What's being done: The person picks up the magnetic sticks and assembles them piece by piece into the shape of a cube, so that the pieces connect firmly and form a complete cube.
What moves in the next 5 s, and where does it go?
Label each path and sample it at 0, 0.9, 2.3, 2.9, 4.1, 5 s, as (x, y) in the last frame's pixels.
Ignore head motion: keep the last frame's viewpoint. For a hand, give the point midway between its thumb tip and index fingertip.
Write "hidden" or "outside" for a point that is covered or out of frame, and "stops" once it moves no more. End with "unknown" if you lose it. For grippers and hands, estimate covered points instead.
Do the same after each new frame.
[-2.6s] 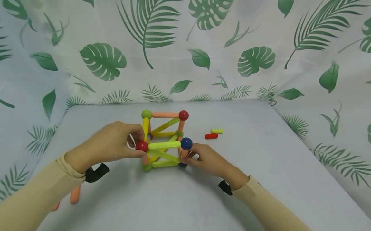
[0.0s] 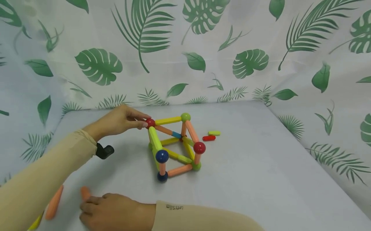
magnetic stick and ball cube frame: (174, 146) (175, 145) (174, 144) (174, 145) (176, 143) (167, 133)
long orange magnetic stick: (87, 199) (159, 207) (180, 150) (181, 150) (181, 149) (170, 135)
left hand: (155, 122) (157, 120) (176, 152) (177, 155) (169, 154) (159, 139)
right hand: outside (169, 208) (191, 151) (189, 153) (204, 150) (195, 134)

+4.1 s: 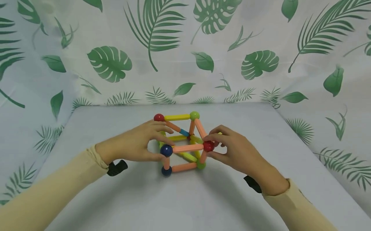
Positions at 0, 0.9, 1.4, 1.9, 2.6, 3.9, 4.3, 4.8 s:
magnetic stick and ball cube frame: (183, 142) (174, 132) stops
long orange magnetic stick: (188, 148) (176, 134) stops
long orange magnetic stick: (62, 198) (62, 198) (62, 198) (62, 198) (80, 191) (171, 150) (168, 145) (171, 142)
left hand: (176, 152) (166, 137) (165, 134) (161, 129) (160, 131) (166, 137) (174, 140) (176, 137)
right hand: (211, 150) (201, 133) (181, 183) (115, 215) (92, 225) (178, 152) (174, 145) (175, 144)

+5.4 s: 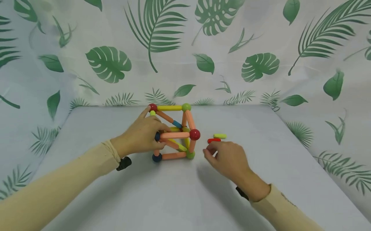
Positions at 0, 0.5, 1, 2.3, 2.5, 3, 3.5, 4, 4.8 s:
short red magnetic stick: (214, 140) (214, 140) (213, 142) (180, 150) (180, 150) (183, 155) (186, 161) (193, 162) (202, 163)
right hand: (211, 151) (224, 144) (220, 144) (190, 152) (190, 149) (189, 148) (192, 158) (202, 161) (209, 162)

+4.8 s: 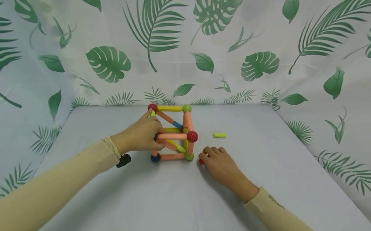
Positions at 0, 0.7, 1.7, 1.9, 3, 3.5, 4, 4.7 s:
magnetic stick and ball cube frame: (172, 133) (173, 133) (173, 132) (173, 133) (180, 140) (190, 150) (188, 146) (193, 151)
long orange magnetic stick: (173, 136) (173, 136) (173, 136) (173, 136) (182, 143) (192, 157) (192, 153) (201, 158)
long orange magnetic stick: (168, 145) (169, 146) (171, 146) (170, 145) (175, 151) (184, 163) (184, 160) (193, 165)
short red magnetic stick: (202, 162) (179, 154) hidden hidden (189, 158) (198, 170) (198, 165) (205, 168)
left hand: (169, 143) (170, 144) (171, 144) (174, 142) (170, 147) (180, 157) (180, 152) (182, 148)
right hand: (209, 161) (188, 156) (188, 149) (190, 156) (202, 161) (212, 176) (217, 167) (230, 133)

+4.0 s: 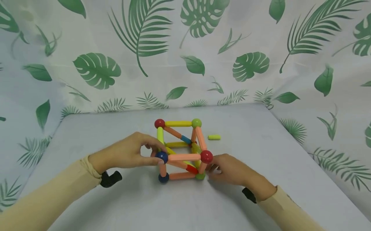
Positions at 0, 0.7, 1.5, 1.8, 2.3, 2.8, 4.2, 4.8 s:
long orange magnetic stick: (184, 157) (193, 162) stops
long orange magnetic stick: (177, 164) (185, 169) stops
short red magnetic stick: (192, 169) (199, 172) stops
short lime magnetic stick: (214, 137) (218, 134) (171, 135) (169, 134) (170, 135) (170, 133) (173, 136) (174, 137)
long yellow magnetic stick: hidden hidden hidden hidden hidden hidden (75, 208) (181, 219)
left hand: (172, 158) (173, 153) (175, 135) (179, 136) (176, 135) (176, 134) (176, 133) (179, 136)
right hand: (211, 170) (223, 134) (182, 138) (180, 138) (181, 141) (151, 183) outside (182, 226)

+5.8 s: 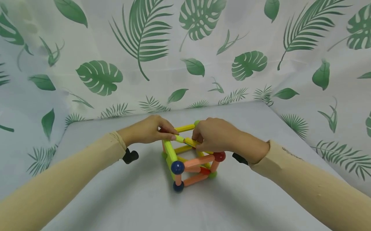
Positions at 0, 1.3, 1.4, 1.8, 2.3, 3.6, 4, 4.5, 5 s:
long yellow magnetic stick: (197, 145) (195, 148) (195, 148) (200, 141) (219, 137) (240, 142) (196, 136) (200, 148) (200, 149)
right hand: (202, 145) (200, 147) (199, 147) (201, 142) (223, 138) (234, 140) (197, 133) (197, 146) (196, 146)

